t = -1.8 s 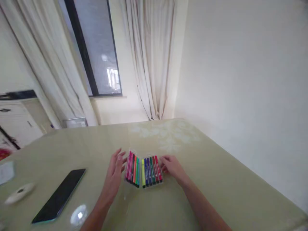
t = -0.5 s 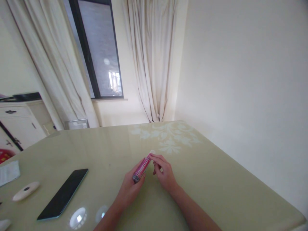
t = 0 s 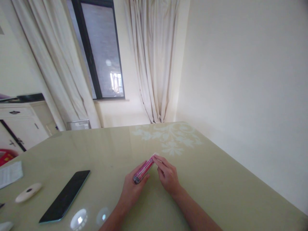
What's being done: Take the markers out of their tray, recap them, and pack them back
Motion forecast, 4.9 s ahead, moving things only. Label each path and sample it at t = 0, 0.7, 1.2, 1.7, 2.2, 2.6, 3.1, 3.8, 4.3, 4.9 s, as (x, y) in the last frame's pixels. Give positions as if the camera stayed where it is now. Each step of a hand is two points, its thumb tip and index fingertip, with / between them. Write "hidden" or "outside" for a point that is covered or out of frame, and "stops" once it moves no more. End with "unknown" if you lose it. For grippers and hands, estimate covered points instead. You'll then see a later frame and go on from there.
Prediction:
right hand: (161, 167)/(152, 157) (159, 168)/(151, 156) (147, 177)/(138, 168) (148, 176)/(139, 167) (148, 177)/(139, 167) (149, 174)/(143, 164) (151, 174)/(143, 167) (147, 177)/(139, 169) (146, 175)/(137, 168) (156, 165)/(150, 156)

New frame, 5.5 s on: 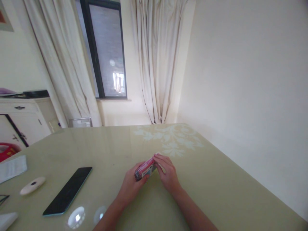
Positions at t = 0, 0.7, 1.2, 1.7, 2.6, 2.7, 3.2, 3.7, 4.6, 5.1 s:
clear plastic marker case: (146, 169) (157, 164) (197, 155) (197, 155) (197, 155) (197, 155) (197, 155) (173, 160) (147, 166) (148, 169)
left hand: (149, 175)/(149, 163) (149, 185)/(146, 162) (148, 184)/(147, 163) (149, 183)/(151, 167) (144, 187)/(140, 199) (143, 188)/(140, 200) (146, 192)/(143, 204) (156, 181)/(154, 171) (140, 170)/(146, 165) (136, 167)/(145, 169)
right hand: (157, 164)/(152, 158) (150, 173)/(149, 163) (189, 158)/(186, 152) (175, 157)/(172, 158) (182, 194)/(190, 212) (185, 191)/(194, 209) (195, 167)/(198, 165) (176, 164)/(178, 159) (144, 177)/(144, 167) (155, 166)/(154, 158)

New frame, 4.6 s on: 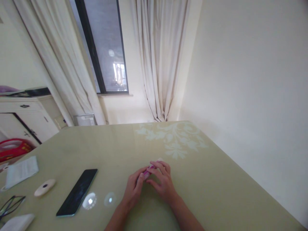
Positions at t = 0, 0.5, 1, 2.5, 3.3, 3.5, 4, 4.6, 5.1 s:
clear plastic marker case: (150, 170) (151, 174) (151, 183) (152, 175) (157, 176) (158, 176) (155, 173) (172, 175) (170, 173)
pair of pink and magenta markers: hidden hidden hidden hidden hidden hidden (146, 165) (156, 178) (154, 176)
pair of yellow and navy markers: hidden hidden hidden (146, 176) (152, 176) (153, 176) (157, 175) (174, 173) (174, 172)
pair of dark purple and dark green markers: hidden hidden hidden (151, 178) (157, 178) (159, 178) (163, 178) (181, 175) (181, 174)
pair of red and maroon markers: hidden hidden hidden (157, 180) (163, 183) (164, 183) (169, 185) (188, 176) (186, 173)
left hand: (143, 173)/(149, 167) (139, 170)/(148, 171) (138, 170)/(145, 174) (130, 164)/(135, 162) (148, 176)/(149, 167) (158, 194)/(153, 169) (145, 175)/(141, 162) (159, 194)/(157, 175) (157, 187)/(154, 170)
right hand: (147, 180)/(147, 170) (158, 169)/(157, 161) (160, 167)/(160, 168) (166, 160)/(165, 157) (171, 159)/(168, 157) (169, 160)/(167, 157) (165, 163)/(167, 156) (159, 165)/(154, 164) (156, 162)/(152, 163)

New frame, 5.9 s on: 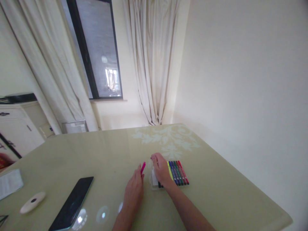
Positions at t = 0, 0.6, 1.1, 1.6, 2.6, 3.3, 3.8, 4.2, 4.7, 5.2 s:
pair of pink and magenta markers: (142, 169) (124, 174) (124, 174) (124, 174) (124, 174) (124, 174) (124, 174) (123, 172) (119, 177) (119, 177)
pair of black and orange markers: (161, 185) (160, 182) (161, 174) (140, 167) (129, 168) (127, 174) (127, 174) (129, 170) (124, 176) (124, 176)
pair of green and light blue markers: (164, 180) (164, 180) (164, 180) (164, 180) (164, 180) (164, 173) (139, 168) (135, 166) (129, 175) (129, 175)
left hand: (140, 175)/(142, 166) (157, 191)/(157, 180) (157, 188)/(156, 175) (136, 175)/(138, 165) (138, 175)/(138, 169) (157, 188)/(158, 178) (135, 177)/(138, 163) (127, 179)/(132, 170) (157, 192)/(156, 185) (156, 188)/(157, 181)
right hand: (153, 156)/(151, 161) (153, 161)/(154, 164) (161, 152)/(162, 161) (162, 155)/(159, 159) (157, 161)/(158, 164) (165, 151)/(167, 159) (162, 152)/(160, 156) (164, 160)/(163, 163) (162, 159)/(163, 162) (172, 149)/(174, 159)

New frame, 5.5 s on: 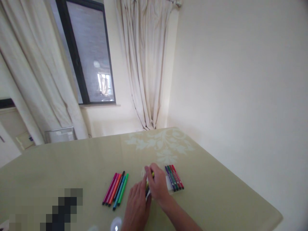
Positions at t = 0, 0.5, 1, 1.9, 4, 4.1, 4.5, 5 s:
pair of pink and magenta markers: (110, 189) (110, 189) (108, 187) (111, 180) (110, 186) stops
pair of black and orange markers: (116, 189) (116, 189) (119, 177) (119, 175) (116, 186) stops
pair of green and light blue markers: (121, 191) (121, 191) (125, 176) (123, 179) (122, 184) stops
pair of yellow and navy markers: (149, 185) (131, 182) (127, 181) (126, 182) (127, 185) stops
pair of dark purple and dark green markers: (171, 178) hidden hidden hidden (165, 192) (155, 189) (142, 186) (131, 184)
left hand: (148, 192)/(146, 176) (127, 192)/(128, 182) (122, 189)/(121, 182) (122, 187)/(121, 179) unknown
right hand: (147, 166)/(148, 176) (164, 164)/(165, 168) (164, 166)/(164, 169) (164, 167)/(164, 168) (164, 161)/(163, 172) (153, 167)/(152, 178) (157, 170)/(154, 175) (172, 160)/(170, 168)

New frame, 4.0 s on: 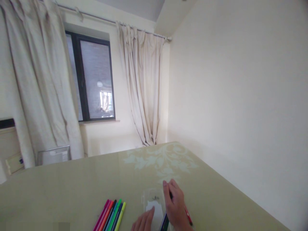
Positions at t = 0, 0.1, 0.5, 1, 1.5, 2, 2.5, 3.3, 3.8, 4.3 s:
clear plastic marker case: (165, 207) (165, 207) (165, 207) (165, 207) (165, 207) (165, 207) (165, 207) (168, 211) (167, 211) (174, 201)
pair of dark purple and dark green markers: (165, 221) (154, 218) (140, 216) (128, 214) (133, 221) (133, 221) (133, 221) (133, 221) (133, 221) hidden
pair of red and maroon markers: (188, 216) (188, 216) (188, 216) (188, 216) (188, 209) (194, 208) (162, 212) (135, 212) (130, 213) hidden
right hand: (164, 182)/(165, 196) (153, 190)/(153, 205) (157, 193)/(154, 201) (174, 180)/(173, 191) (173, 180)/(174, 191) (171, 177)/(177, 190) (149, 196)/(151, 211) (157, 196)/(156, 195) (162, 202)/(160, 194) (172, 193)/(168, 186)

